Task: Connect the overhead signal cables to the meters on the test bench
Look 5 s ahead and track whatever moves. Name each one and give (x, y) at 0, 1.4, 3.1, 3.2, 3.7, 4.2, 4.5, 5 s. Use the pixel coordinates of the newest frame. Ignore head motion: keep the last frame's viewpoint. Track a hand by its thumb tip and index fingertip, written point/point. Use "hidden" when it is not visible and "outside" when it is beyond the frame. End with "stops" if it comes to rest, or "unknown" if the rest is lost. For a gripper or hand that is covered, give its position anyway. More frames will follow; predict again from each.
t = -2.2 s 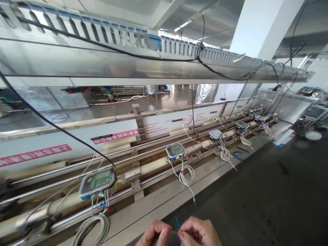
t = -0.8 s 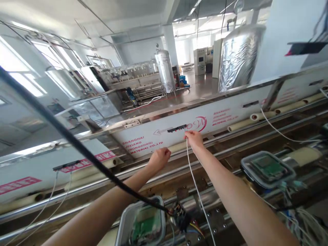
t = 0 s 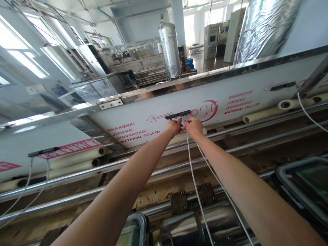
white jumper cable with clip terminal: (194, 181) (192, 172) (191, 170) (194, 180) (194, 180) (194, 180) (194, 180) (180, 169)
left hand: (181, 119)/(183, 127) (181, 117)/(183, 125) (183, 119)/(184, 125) (178, 120)/(180, 126) (94, 163)/(101, 173) unknown
right hand: (187, 122)/(184, 124) (185, 119)/(184, 122) (184, 118)/(185, 121) (187, 117)/(187, 120) (224, 208)/(219, 197) outside outside outside

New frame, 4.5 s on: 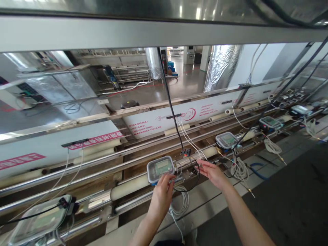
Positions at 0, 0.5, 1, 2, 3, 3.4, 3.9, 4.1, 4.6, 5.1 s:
white jumper cable with clip terminal: (186, 139) (181, 139) (182, 140) (173, 143) (172, 145) (172, 145) (172, 145) (172, 146) (173, 146) (174, 143)
black signal cable with terminal block: (170, 103) (170, 103) (170, 103) (156, 102) (156, 103) (156, 103) (155, 105) (155, 106) (155, 108) (160, 107)
black meter lead with colored wires: (196, 180) (198, 186) (198, 184) (192, 196) (189, 196) (190, 196) (189, 197) (189, 197) (189, 197) (193, 199)
left hand: (172, 181)/(176, 179) (185, 174)/(183, 167) (184, 174)/(181, 170) (166, 179)/(167, 171) (173, 174)/(170, 175) (174, 174)/(172, 175) (174, 175)/(173, 176) (174, 175)/(173, 177) (175, 177)/(173, 173) (175, 178)/(177, 173)
right hand: (202, 166)/(198, 162) (197, 163)/(192, 163) (196, 163)/(193, 160) (182, 171)/(179, 167) (180, 169)/(179, 169) (179, 169)/(179, 170) (180, 170)/(179, 170) (180, 170)/(179, 171) (179, 172)/(179, 172) (184, 177)/(184, 176)

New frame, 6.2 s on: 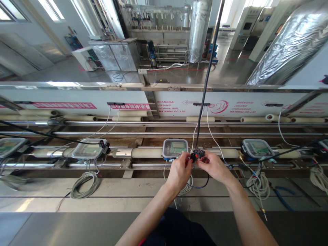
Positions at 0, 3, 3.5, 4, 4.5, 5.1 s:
white jumper cable with clip terminal: (195, 131) (185, 128) stops
black signal cable with terminal block: (207, 79) (172, 96) stops
black meter lead with colored wires: (63, 200) (44, 197) (9, 208) outside outside outside
right hand: (199, 162)/(196, 160) (70, 214)/(75, 221) unknown

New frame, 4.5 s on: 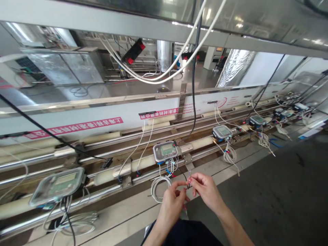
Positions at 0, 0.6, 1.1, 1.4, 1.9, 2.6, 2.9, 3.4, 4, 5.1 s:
black signal cable with terminal block: (193, 89) (193, 89) (193, 89) (193, 89) (193, 89) (193, 89) (193, 89) (186, 88) (212, 101) (201, 102)
black meter lead with colored wires: (185, 178) (184, 174) (184, 174) (183, 173) (185, 173) (186, 173) (184, 171) (188, 169) (187, 170) (188, 172)
left hand: (187, 187)/(188, 186) (182, 174)/(181, 181) (183, 176)/(182, 179) (181, 175)/(181, 179) (185, 186)/(184, 187) (183, 176)/(181, 181) (182, 172)/(181, 175) (176, 146)/(178, 140) (181, 169)/(176, 167) (181, 174)/(175, 174)
right hand: (188, 180)/(188, 184) (186, 179)/(185, 184) (183, 182)/(182, 188) (183, 181)/(182, 182) (186, 178)/(186, 182) (185, 180)/(183, 183) (189, 177)/(188, 181) (196, 177)/(195, 182) (189, 175)/(189, 180) (188, 177)/(190, 183)

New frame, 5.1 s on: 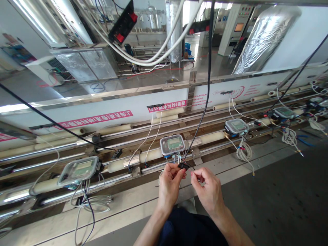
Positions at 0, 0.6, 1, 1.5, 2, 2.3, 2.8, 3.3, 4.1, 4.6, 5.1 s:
black signal cable with terminal block: (209, 87) (206, 88) (205, 88) (202, 89) (203, 92) (204, 92) (202, 93) (202, 94) (196, 91) (195, 89) (195, 89)
black meter lead with colored wires: (193, 169) (192, 168) (192, 168) (191, 168) (191, 169) (192, 169) (191, 169) (191, 169) (192, 176) (190, 178) hidden
left hand: (185, 170)/(180, 169) (185, 170)/(180, 168) (183, 171)/(181, 170) (181, 171)/(180, 170) (182, 172)/(180, 171) (182, 173)/(181, 172) (182, 172)/(181, 171) (182, 172)/(180, 171) (185, 176)/(187, 169) (184, 178)/(183, 183) (175, 177)/(175, 182)
right hand: (194, 174)/(195, 180) (191, 173)/(190, 176) (191, 174)/(188, 177) (189, 174)/(188, 178) (190, 174)/(188, 179) (190, 174)/(189, 180) (190, 175)/(188, 180) (189, 174)/(189, 180) (190, 170)/(190, 174) (192, 170)/(192, 170) (180, 181)/(178, 183)

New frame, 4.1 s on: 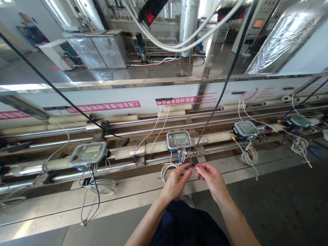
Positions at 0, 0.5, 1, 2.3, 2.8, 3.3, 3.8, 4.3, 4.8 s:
white jumper cable with clip terminal: (161, 131) (161, 131) (161, 131) (168, 129) stops
left hand: (191, 171)/(193, 165) (190, 173)/(188, 178) (181, 172)/(181, 176) (159, 157)/(158, 154) (163, 156)/(161, 156) (163, 157)/(162, 157) (165, 158)/(163, 157) (165, 159)/(166, 158) (167, 159)/(168, 158)
right hand: (197, 166)/(196, 170) (198, 167)/(198, 166) (185, 176)/(183, 178) (171, 162)/(171, 166) (170, 159)/(169, 164) (170, 160)/(170, 165) (171, 160)/(171, 164) (173, 161)/(173, 165) (175, 161)/(174, 165)

